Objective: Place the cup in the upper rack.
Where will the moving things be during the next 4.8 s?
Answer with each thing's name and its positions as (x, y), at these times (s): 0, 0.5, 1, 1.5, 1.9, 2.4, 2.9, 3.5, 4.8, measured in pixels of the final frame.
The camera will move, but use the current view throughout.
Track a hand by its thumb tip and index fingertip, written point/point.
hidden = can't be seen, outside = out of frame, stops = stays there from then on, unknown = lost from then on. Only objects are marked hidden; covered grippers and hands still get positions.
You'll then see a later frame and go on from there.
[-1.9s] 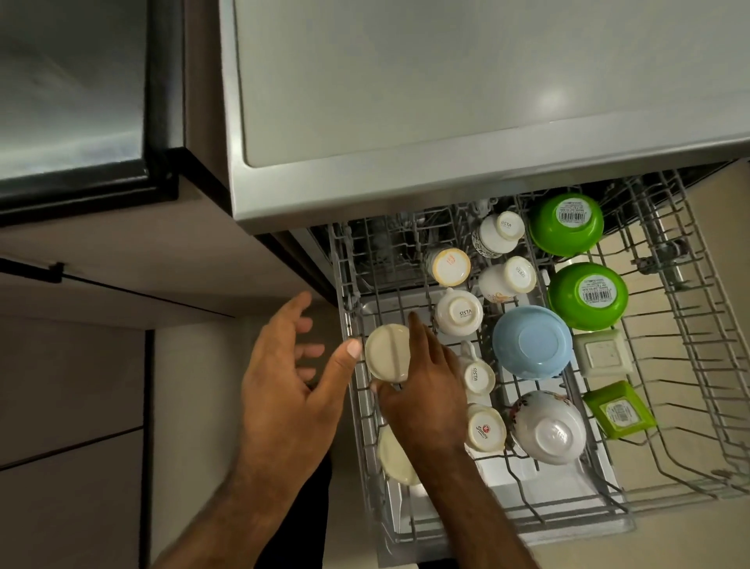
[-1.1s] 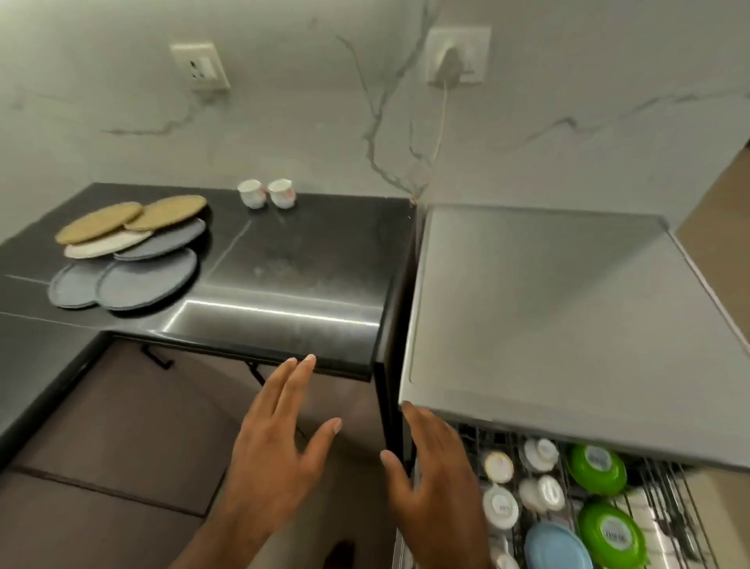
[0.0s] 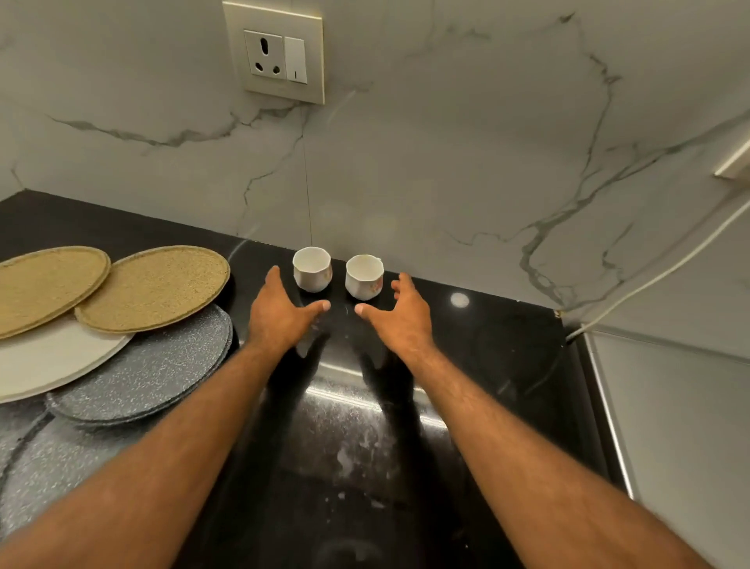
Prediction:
small white cup: (312, 269) (321, 276) (421, 514) outside outside outside outside outside outside
small white cup: (364, 277) (366, 285) (552, 551) outside outside outside outside hidden outside
left hand: (328, 303)/(272, 268) (348, 288)/(320, 271) outside/(444, 507) unknown
right hand: (354, 309)/(391, 281) (347, 306)/(373, 282) outside/(558, 526) outside outside outside outside outside outside

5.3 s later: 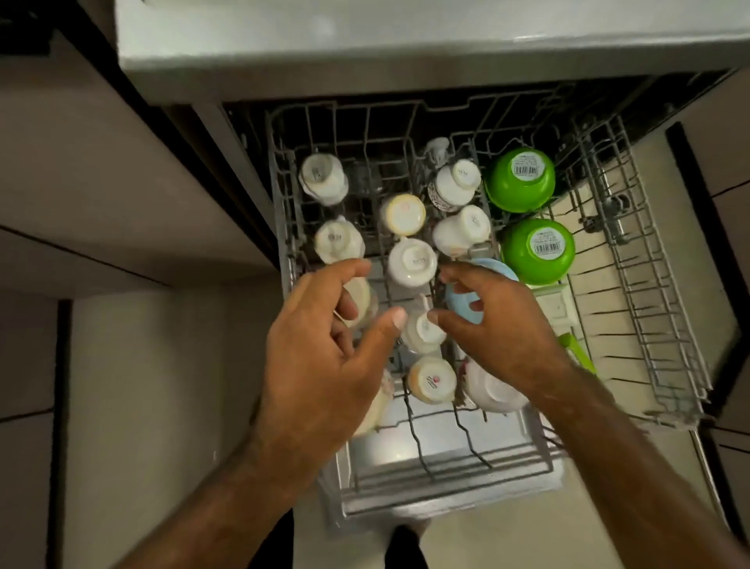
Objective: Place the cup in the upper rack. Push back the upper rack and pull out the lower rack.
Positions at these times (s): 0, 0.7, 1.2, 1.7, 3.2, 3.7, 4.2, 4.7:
upper dishwasher rack: (475, 282) (473, 278) (475, 272) (460, 196) (432, 107) (416, 134) stops
left hand: (403, 316)/(384, 276) (459, 493)/(447, 473) (456, 459)/(439, 457) (433, 334)/(411, 342) (396, 169)/(374, 174) (411, 254)/(387, 206) (403, 268)/(385, 223) (404, 272)/(395, 243)
right hand: (437, 320)/(440, 281) (527, 475)/(512, 455) (533, 435)/(534, 420) (513, 318)/(510, 305) (462, 161)/(466, 160) (443, 249)/(463, 208) (414, 256)/(428, 213) (418, 270)/(426, 231)

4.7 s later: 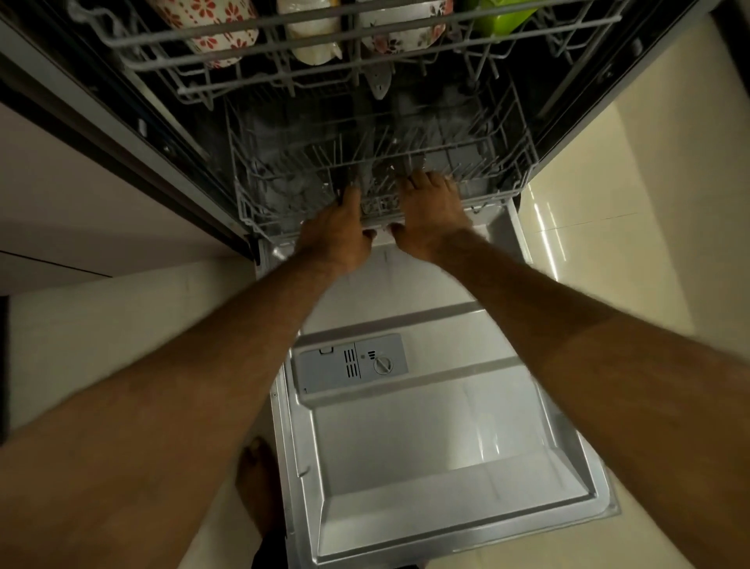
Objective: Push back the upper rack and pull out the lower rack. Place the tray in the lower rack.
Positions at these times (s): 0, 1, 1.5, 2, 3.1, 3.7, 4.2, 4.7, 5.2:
lower dishwasher rack: (381, 164) (424, 311) (427, 328) (398, 318) stops
left hand: (373, 232)/(358, 194) (434, 501)/(417, 456) (422, 518)/(424, 483) (405, 366)/(366, 300) unknown
right hand: (393, 229)/(400, 172) (453, 492)/(462, 442) (449, 492)/(467, 457) (427, 381)/(457, 312) unknown

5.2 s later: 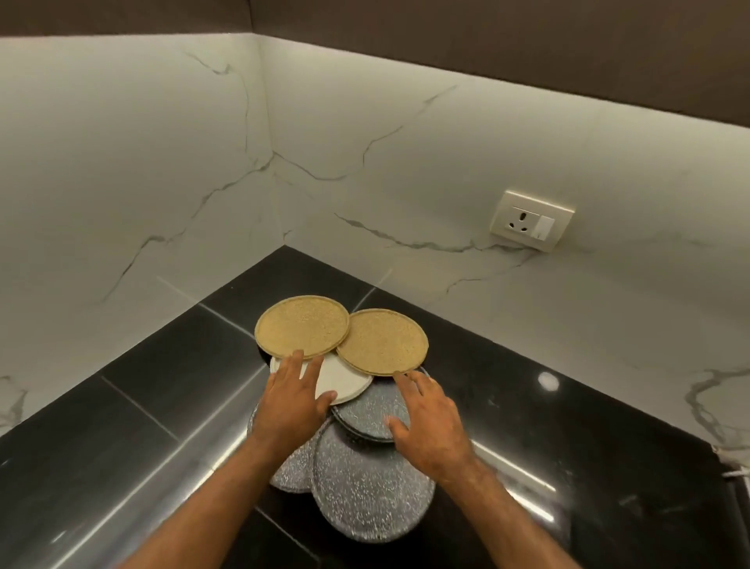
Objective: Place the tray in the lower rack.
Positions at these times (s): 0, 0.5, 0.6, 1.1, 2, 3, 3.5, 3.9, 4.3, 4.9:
tan speckled plate: (302, 326) (304, 326) (303, 326) (304, 321) (343, 368) outside hidden hidden hidden outside
tan speckled plate: (382, 341) (381, 340) (381, 341) (378, 338) (461, 415) hidden hidden hidden hidden hidden
left hand: (335, 388)/(317, 348) (302, 336)/(272, 323) (301, 337)/(264, 324) (293, 329)/(268, 323) (335, 404)/(330, 394) unknown
right hand: (386, 413)/(399, 364) (384, 356)/(401, 335) (389, 356)/(411, 336) (388, 359)/(412, 350) (508, 439)/(500, 442) unknown

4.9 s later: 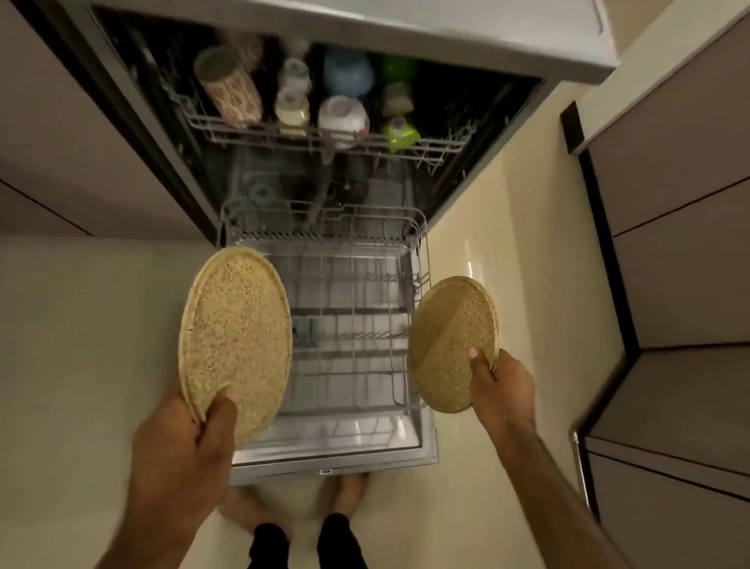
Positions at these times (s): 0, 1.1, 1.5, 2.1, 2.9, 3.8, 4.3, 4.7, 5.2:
tan speckled plate: (237, 343) (294, 336) (301, 338) (297, 340) (304, 349) (327, 348) (406, 306) (396, 297) (386, 296)
tan speckled plate: (454, 344) (415, 296) (415, 303) (413, 316) (414, 304) (427, 310) stops
left hand: (240, 389)/(233, 389) (291, 369)/(286, 355) (299, 370)/(295, 361) (295, 371)/(291, 362) (301, 380)/(297, 373) (303, 372)/(297, 363) (295, 375)/(277, 359) stops
right hand: (477, 344)/(477, 361) (424, 299)/(430, 304) (412, 320)/(424, 324) (411, 333)/(425, 333) (410, 341)/(414, 330) (373, 359)/(370, 352) (417, 327)/(424, 312) (404, 315)/(415, 297) (389, 321)/(400, 305)

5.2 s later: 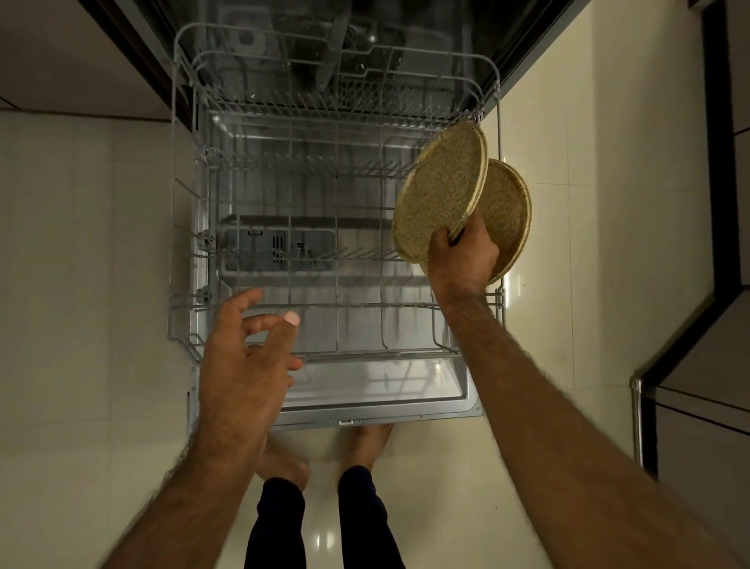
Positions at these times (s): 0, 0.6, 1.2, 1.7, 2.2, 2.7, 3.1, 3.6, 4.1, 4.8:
tan speckled plate: (441, 191) (439, 200) (480, 169) (480, 169) hidden hidden hidden hidden hidden hidden
left hand: (289, 312)/(261, 286) (281, 309)/(252, 282) (266, 252)/(153, 98) unknown
right hand: (444, 230)/(461, 207) (434, 238)/(468, 216) (422, 237)/(497, 150) unknown

